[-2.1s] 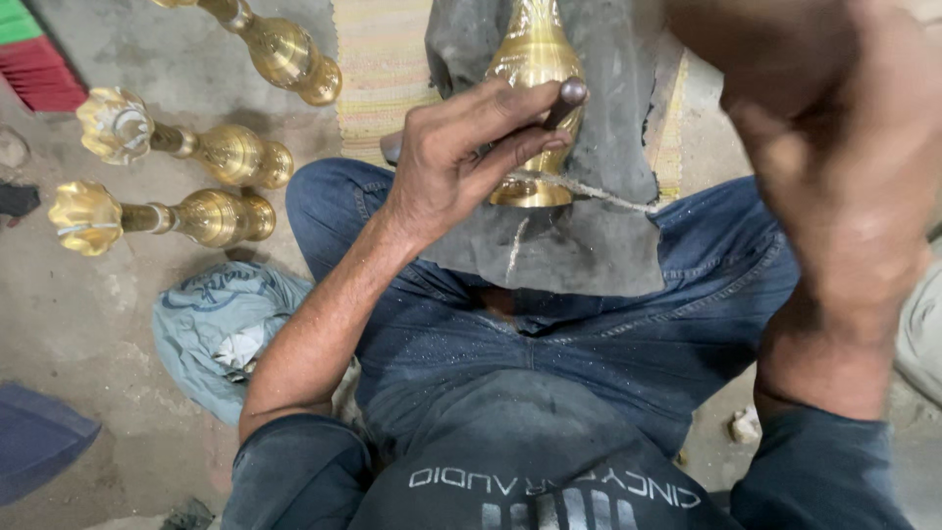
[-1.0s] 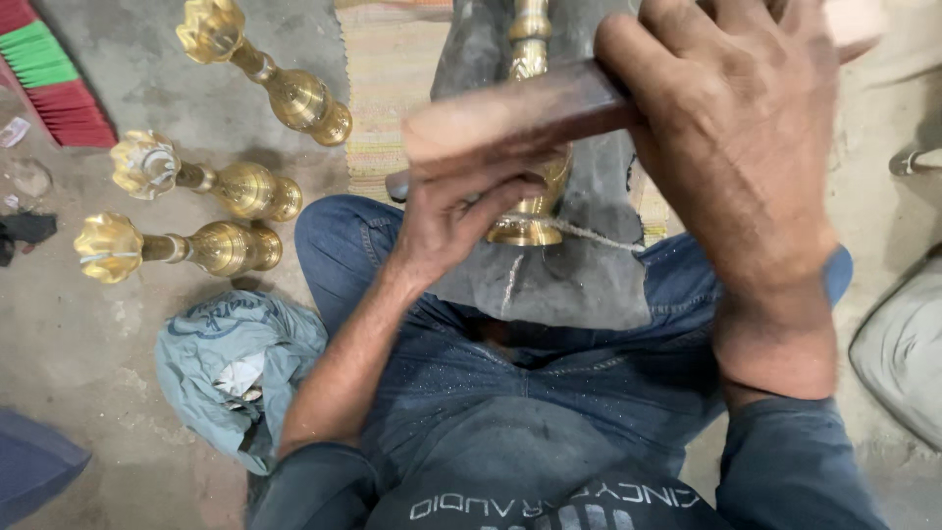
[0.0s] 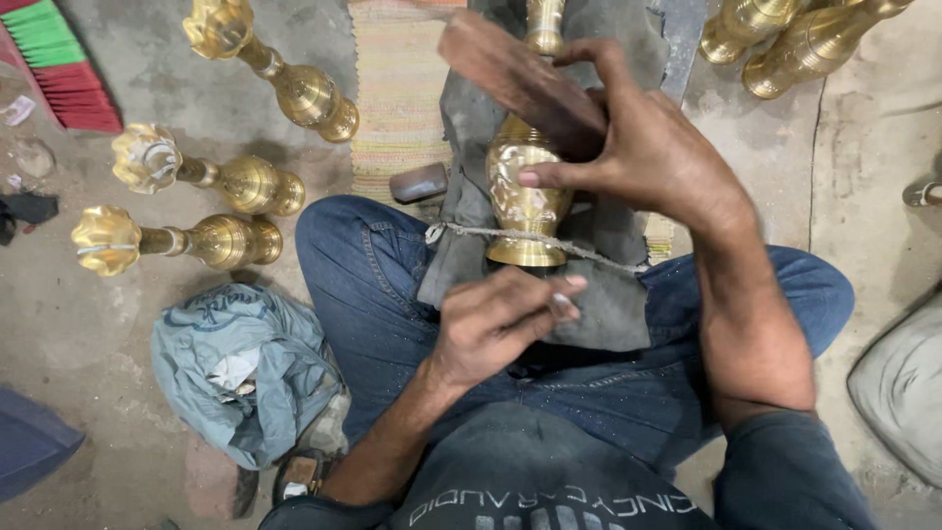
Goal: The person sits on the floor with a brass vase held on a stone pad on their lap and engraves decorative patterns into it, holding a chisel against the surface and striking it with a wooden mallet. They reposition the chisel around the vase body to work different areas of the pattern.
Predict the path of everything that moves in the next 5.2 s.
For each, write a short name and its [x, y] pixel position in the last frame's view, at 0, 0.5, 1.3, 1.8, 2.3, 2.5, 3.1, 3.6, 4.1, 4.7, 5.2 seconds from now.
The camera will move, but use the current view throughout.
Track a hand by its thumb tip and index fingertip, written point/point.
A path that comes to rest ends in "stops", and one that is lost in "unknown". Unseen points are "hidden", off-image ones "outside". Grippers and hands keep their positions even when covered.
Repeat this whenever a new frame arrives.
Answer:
wooden mallet: [533, 91] [538, 78] [551, 70] [682, 57] [658, 91] [662, 83] [657, 70] [656, 88] [655, 91] [638, 98] [661, 82]
metal chisel: [562, 302] [483, 221] [502, 147] [548, 142] [547, 145] [550, 139] [557, 131] [528, 151] [538, 148] [539, 151] [542, 140]
left hand: [569, 317]/[577, 277] [500, 240]/[492, 196] [525, 166]/[508, 121] [553, 178]/[542, 136] [553, 173]/[543, 125] [553, 173]/[540, 126] [556, 170]/[546, 126] [532, 177]/[526, 153] [543, 178]/[546, 142] [545, 179]/[551, 132] [539, 179]/[553, 126]
right hand: [532, 186]/[568, 55] [528, 169]/[571, 53] [548, 145]/[581, 66] [735, 84]/[748, 30] [686, 91]/[722, 68] [687, 87]/[732, 58] [701, 93]/[728, 63] [711, 104]/[734, 88] [700, 99]/[719, 71] [673, 98]/[717, 70] [684, 88]/[705, 79]

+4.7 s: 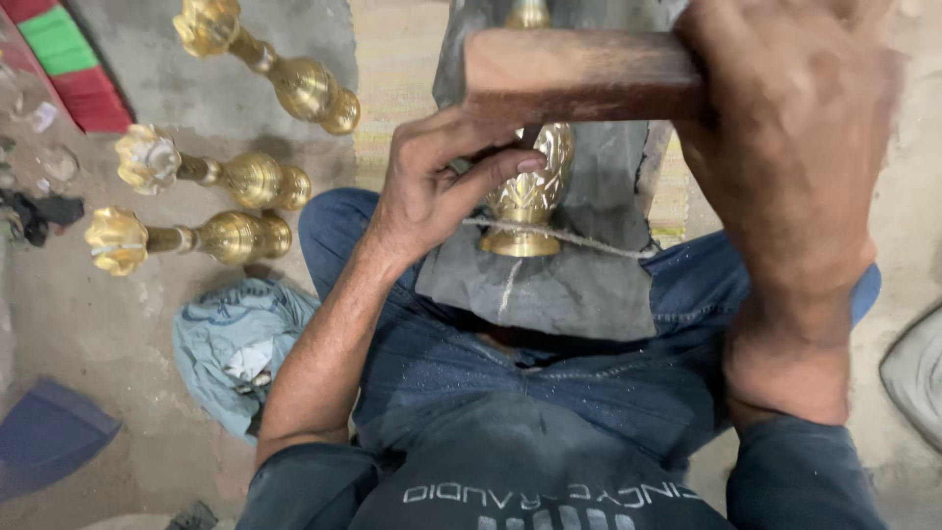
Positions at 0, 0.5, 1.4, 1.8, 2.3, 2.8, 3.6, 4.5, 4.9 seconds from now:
wooden mallet: [633, 74] [655, 55] [678, 26] [676, 25] [735, 30] [654, 40] [655, 34] [625, 40] [610, 43]
metal chisel: [530, 135] [532, 124] [516, 102] [542, 97] [555, 91] [549, 119] [571, 122] [506, 94] [512, 114]
left hand: [538, 165]/[541, 115] [532, 165]/[543, 108] [531, 138]/[528, 87] [546, 147]/[545, 89] [553, 148]/[557, 86] [552, 156]/[551, 114] [544, 170]/[554, 119] [532, 138]/[508, 88] [530, 145]/[505, 102]
right hand: [672, 71]/[717, 38] [681, 59]/[701, 49] [710, 56]/[728, 25] [728, 49]/[758, 29] [687, 64]/[744, 58] [692, 39]/[725, 31] [701, 42]/[707, 11] [702, 35]/[713, 15] [663, 42]/[679, 26]

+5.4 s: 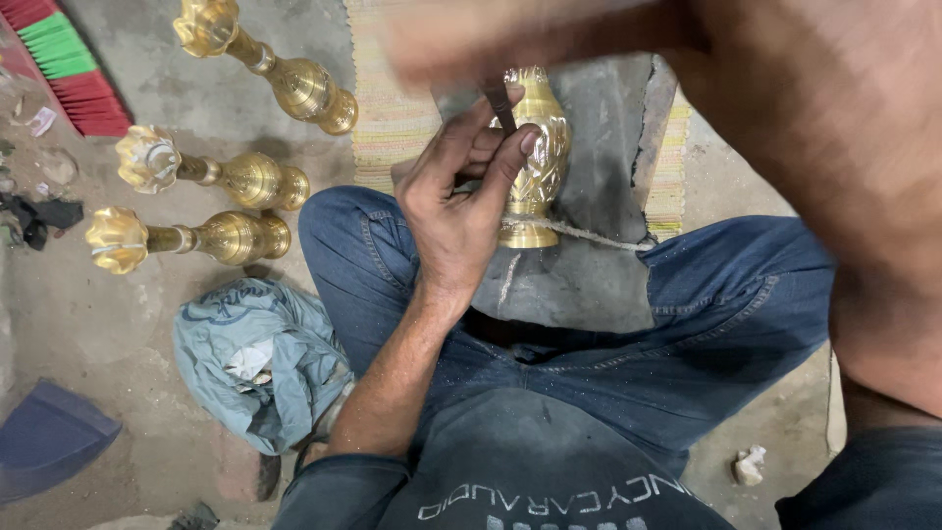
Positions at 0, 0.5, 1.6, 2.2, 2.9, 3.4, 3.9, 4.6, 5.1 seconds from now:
wooden mallet: [581, 32] [606, 8] [695, 21] [629, 27] [637, 25] [602, 53] [684, 36] [606, 62] [697, 34]
metal chisel: [500, 106] [420, 128] [532, 111] [535, 117] [538, 120] [539, 126] [540, 124] [530, 129] [532, 100]
left hand: [529, 140]/[506, 96] [454, 131]/[430, 104] [537, 158]/[524, 107] [536, 163]/[522, 113] [537, 166]/[526, 115] [538, 163]/[523, 123] [535, 174]/[529, 118] [531, 160]/[520, 131] [538, 150]/[528, 93]
right hand: [654, 46]/[675, 20] [676, 43]/[691, 16] [650, 49]/[669, 9] [624, 51]/[675, 39] [683, 63]/[667, 16] [689, 53]/[685, 4] [690, 56]/[681, 5] [701, 49]/[702, 18] [701, 58]/[696, 8]

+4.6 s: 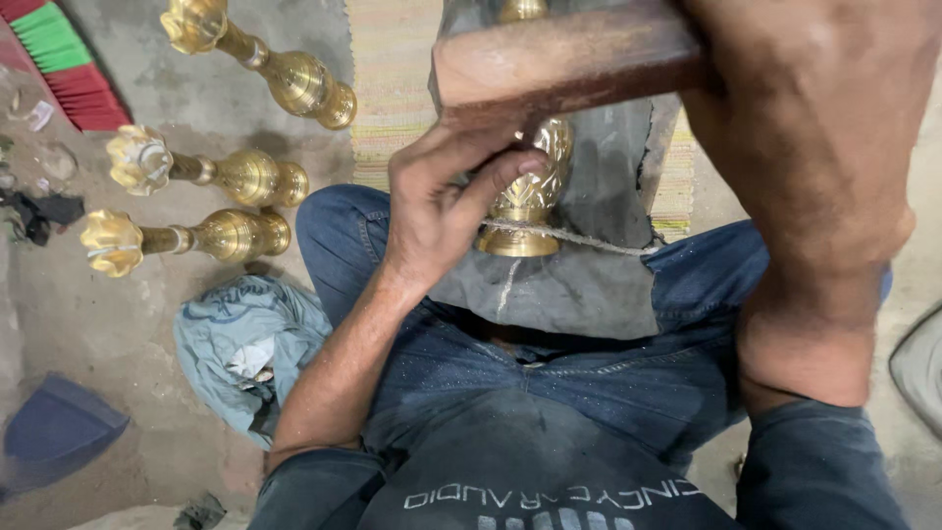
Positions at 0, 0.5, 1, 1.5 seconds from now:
wooden mallet: [611, 62] [708, 32] [637, 50] [771, 17]
metal chisel: [530, 131] [532, 101] [535, 120] [552, 131]
left hand: [532, 163]/[520, 134] [539, 153]/[528, 94] [537, 158]/[522, 109] [544, 178]/[538, 118]

